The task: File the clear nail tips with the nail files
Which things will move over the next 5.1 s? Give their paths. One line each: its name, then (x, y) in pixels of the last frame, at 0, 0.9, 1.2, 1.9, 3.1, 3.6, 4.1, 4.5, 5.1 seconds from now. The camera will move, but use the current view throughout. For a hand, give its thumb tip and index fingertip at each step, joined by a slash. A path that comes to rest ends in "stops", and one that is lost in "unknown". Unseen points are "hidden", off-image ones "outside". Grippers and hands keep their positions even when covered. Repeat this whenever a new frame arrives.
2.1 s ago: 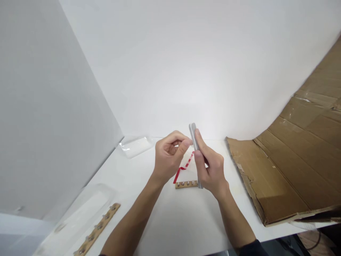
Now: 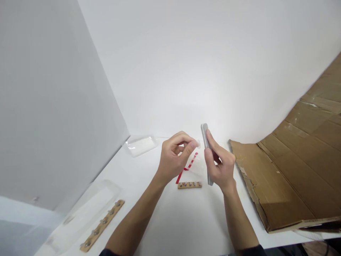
grey nail buffer file: (208, 153) (205, 158) (205, 158) (207, 157) (206, 157) (205, 159) (203, 161) stops
right hand: (208, 151)/(205, 130) (203, 154)/(200, 134) (203, 154)/(200, 133) (204, 155)/(201, 134) (204, 154)/(200, 133) (206, 154)/(205, 132) (203, 156)/(200, 134) stops

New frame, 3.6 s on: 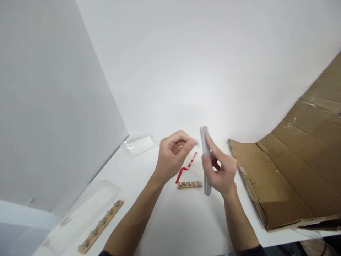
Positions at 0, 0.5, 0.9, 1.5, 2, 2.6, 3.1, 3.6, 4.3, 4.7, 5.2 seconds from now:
clear nail tip: (197, 143) (198, 148) (199, 148) (197, 146) (204, 152) (197, 146) (200, 149) (199, 147) (199, 148) (197, 147) (194, 142)
left hand: (197, 139)/(194, 148) (203, 146)/(197, 155) (202, 147)/(197, 155) (199, 145)/(195, 154) (206, 150)/(199, 158) (199, 144)/(195, 154) (201, 147)/(193, 156) (200, 146)/(196, 155) (197, 145)/(195, 154) (195, 143)/(194, 152) (192, 139)/(192, 147)

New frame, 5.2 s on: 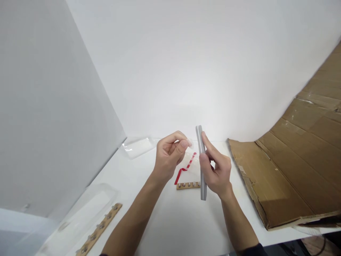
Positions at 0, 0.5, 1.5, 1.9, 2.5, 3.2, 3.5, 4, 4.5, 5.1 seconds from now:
grey nail buffer file: (202, 161) (198, 164) (202, 161) (197, 161) (197, 162) (201, 167) (202, 163) (210, 166) (206, 166) (199, 165)
clear nail tip: (190, 143) (191, 144) (193, 144) (189, 141) (187, 137) stops
left hand: (188, 140)/(188, 148) (190, 141)/(190, 150) (191, 140)/(191, 149) (190, 138)/(189, 147) (186, 134)/(186, 142) stops
right hand: (202, 155)/(201, 131) (200, 156)/(197, 131) (202, 154)/(201, 133) (199, 155)/(196, 133) (199, 155)/(192, 134) (201, 158)/(191, 136) (201, 155)/(195, 135) (203, 152)/(194, 135) (201, 154)/(194, 137) (199, 157)/(190, 137)

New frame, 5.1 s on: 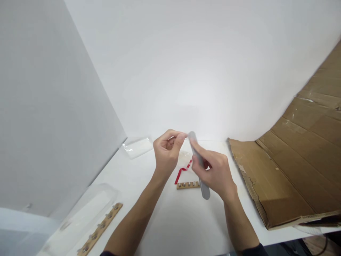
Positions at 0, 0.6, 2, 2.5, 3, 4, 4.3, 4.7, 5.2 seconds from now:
grey nail buffer file: (199, 165) (201, 163) (202, 163) (201, 164) (200, 165) (221, 141) (217, 144) (230, 142) (240, 151)
clear nail tip: (186, 135) (191, 140) (194, 143) (192, 144) (193, 146) (193, 139) (197, 143) hidden hidden
left hand: (184, 134)/(186, 140) (191, 137)/(189, 146) (195, 140)/(191, 150) (195, 142)/(192, 149) (195, 143)/(191, 147) (194, 137)/(193, 143) (200, 142)/(198, 146) (190, 190)/(194, 187) (181, 194)/(184, 194)
right hand: (199, 156)/(189, 137) (200, 155)/(193, 134) (196, 157)/(193, 134) (197, 158)/(194, 134) (197, 159)/(194, 135) (220, 139)/(220, 123) (216, 142)/(213, 123) (230, 139)/(227, 123) (240, 148)/(238, 126)

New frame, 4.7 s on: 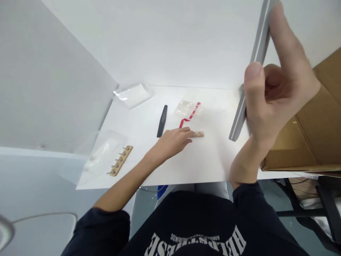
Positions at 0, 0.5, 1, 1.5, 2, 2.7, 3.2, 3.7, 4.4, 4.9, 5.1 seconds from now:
grey nail buffer file: (253, 71) (273, 86) (224, 118) (224, 124) (209, 126) (211, 126) (211, 127) (208, 128) (216, 115) (240, 77) (212, 75)
clear nail tip: hidden hidden hidden hidden (203, 124) (205, 127) (206, 124) (204, 127) (199, 123) (192, 58) (186, 58)
left hand: (190, 138)/(194, 136) (183, 141)/(186, 141) (188, 139)/(190, 140) (194, 136)/(194, 138) (206, 122)/(204, 126) (207, 130)/(206, 129) (206, 128)/(207, 124) (206, 128)/(206, 129) (202, 123)/(201, 125) (193, 58)/(196, 74) (189, 57)/(190, 74)
right hand: (256, 63)/(261, 12) (277, 74)/(291, 13) (226, 110)/(226, 94) (222, 118)/(223, 114) (209, 128)/(207, 124) (209, 130)/(212, 117) (211, 131)/(213, 115) (209, 132)/(210, 117) unknown

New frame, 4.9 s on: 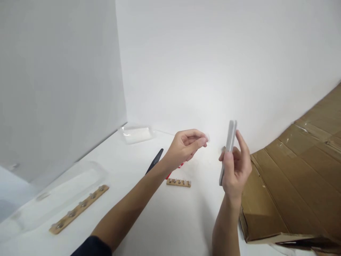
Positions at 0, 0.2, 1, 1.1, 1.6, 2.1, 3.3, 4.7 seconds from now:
grey nail buffer file: (228, 151) (216, 148) (204, 143) (210, 140) (210, 144) (209, 143) (211, 140) (214, 149)
clear nail tip: (207, 138) (204, 136) (197, 135) (197, 133) (199, 134) (200, 134) (205, 139) (208, 146)
left hand: (210, 140)/(206, 143) (207, 138)/(202, 142) (202, 134)/(197, 138) (201, 133)/(196, 138) (203, 135)/(196, 140) (203, 134)/(198, 140) (211, 141)/(203, 148) (210, 147)/(208, 150)
right hand: (229, 152)/(235, 134) (213, 155)/(216, 135) (205, 147)/(204, 132) (207, 147)/(205, 131) (208, 149)/(206, 132) (206, 147)/(206, 131) (211, 146)/(211, 142) (210, 151)/(206, 144)

